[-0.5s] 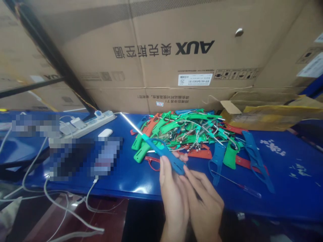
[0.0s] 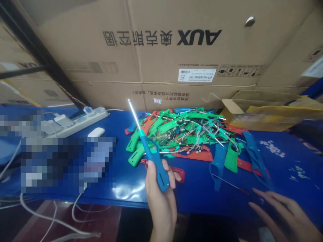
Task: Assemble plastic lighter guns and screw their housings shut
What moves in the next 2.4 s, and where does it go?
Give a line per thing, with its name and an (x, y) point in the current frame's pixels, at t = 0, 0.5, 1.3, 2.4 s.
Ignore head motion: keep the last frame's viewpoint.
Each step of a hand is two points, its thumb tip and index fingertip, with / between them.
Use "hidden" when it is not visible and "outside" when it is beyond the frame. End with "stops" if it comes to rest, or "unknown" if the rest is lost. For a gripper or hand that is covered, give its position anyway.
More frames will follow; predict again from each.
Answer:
blue lighter gun: (154, 158) (158, 161) (162, 159) (168, 155)
red-handled screwdriver: (248, 193) (255, 201) (208, 185) (213, 190)
left hand: (151, 160)/(165, 166) (156, 160)/(162, 171) (163, 158)/(168, 169) (170, 157)/(172, 163)

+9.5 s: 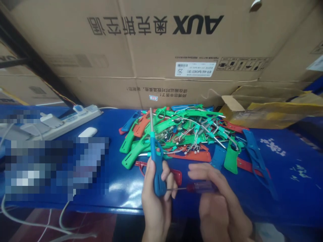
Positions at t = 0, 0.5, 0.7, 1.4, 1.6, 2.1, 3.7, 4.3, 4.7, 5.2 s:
blue lighter gun: (157, 161) (160, 161) (160, 161) (159, 160) (159, 160) (160, 160) (174, 153) (176, 155) (221, 175) (281, 181)
red-handled screwdriver: (191, 188) (195, 194) (198, 192) (193, 192) (191, 199) (193, 194) (239, 204) (201, 185) (194, 180) (194, 180)
left hand: (156, 159)/(164, 171) (158, 159)/(164, 171) (159, 159)/(165, 172) (156, 159)/(166, 176) (157, 159)/(165, 175) (158, 158)/(167, 176) (181, 163)/(175, 154) (176, 166)/(172, 152) (204, 190)/(199, 173) (174, 172)/(181, 161)
right hand: (215, 191)/(200, 173) (211, 199)/(212, 182) (214, 192)/(219, 180) (213, 197)/(212, 178) (201, 209)/(201, 201) (203, 197)/(202, 204) (253, 209)/(238, 211) (206, 192)/(203, 182) (226, 187)/(212, 170) (263, 179)/(266, 193)

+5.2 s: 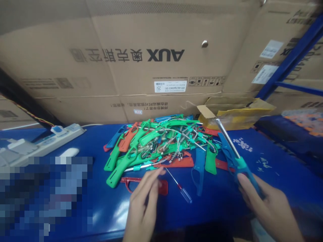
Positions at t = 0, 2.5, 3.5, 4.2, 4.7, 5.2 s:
green housing half: (119, 171) (119, 171) (119, 171) (119, 171) (119, 171) (118, 161)
blue housing half: (228, 153) (235, 144) (244, 153) stops
left hand: (157, 183)/(164, 171) (162, 194)/(175, 194) unknown
right hand: (233, 175)/(239, 188) (242, 154)/(227, 157) (182, 202)/(178, 179) (185, 198)/(181, 172) (180, 204)/(175, 184) (185, 191)/(176, 177)

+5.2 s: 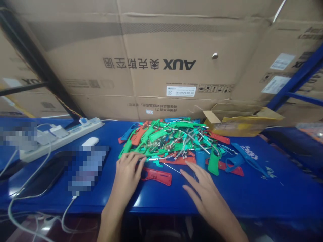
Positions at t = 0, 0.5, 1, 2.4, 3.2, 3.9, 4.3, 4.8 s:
red housing half: (154, 175) (154, 175) (154, 175) (153, 181) (148, 180) stops
metal nozzle tube with wires: (149, 159) (150, 159) (142, 169) (138, 178) (133, 181) stops
green housing half: (132, 151) (125, 164) stops
left hand: (148, 160)/(149, 159) (154, 158)/(158, 159) (149, 174)/(160, 169) (138, 183)/(145, 177) (130, 186)/(138, 177) (133, 185)/(141, 179) stops
right hand: (188, 185)/(180, 172) (185, 188)/(186, 166) (186, 184)/(186, 168) (162, 180)/(162, 164) (159, 182)/(155, 180) (160, 184)/(157, 183) stops

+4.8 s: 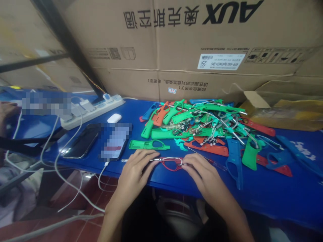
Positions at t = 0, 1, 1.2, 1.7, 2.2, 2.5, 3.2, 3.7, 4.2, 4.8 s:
left hand: (158, 162)/(162, 157) (157, 163)/(161, 161) (162, 165)/(164, 152) (168, 166)/(172, 155) (168, 166)/(175, 157) (167, 167)/(175, 160) (169, 168)/(174, 160) (168, 167)/(177, 159) stops
right hand: (185, 166)/(181, 167) (188, 172)/(181, 172) (187, 173)/(181, 168) (183, 175)/(180, 159) (185, 171)/(179, 161) (186, 171)/(180, 162) (181, 171)/(180, 161) (183, 169)/(180, 159) (184, 169)/(180, 160) (183, 172)/(184, 156)

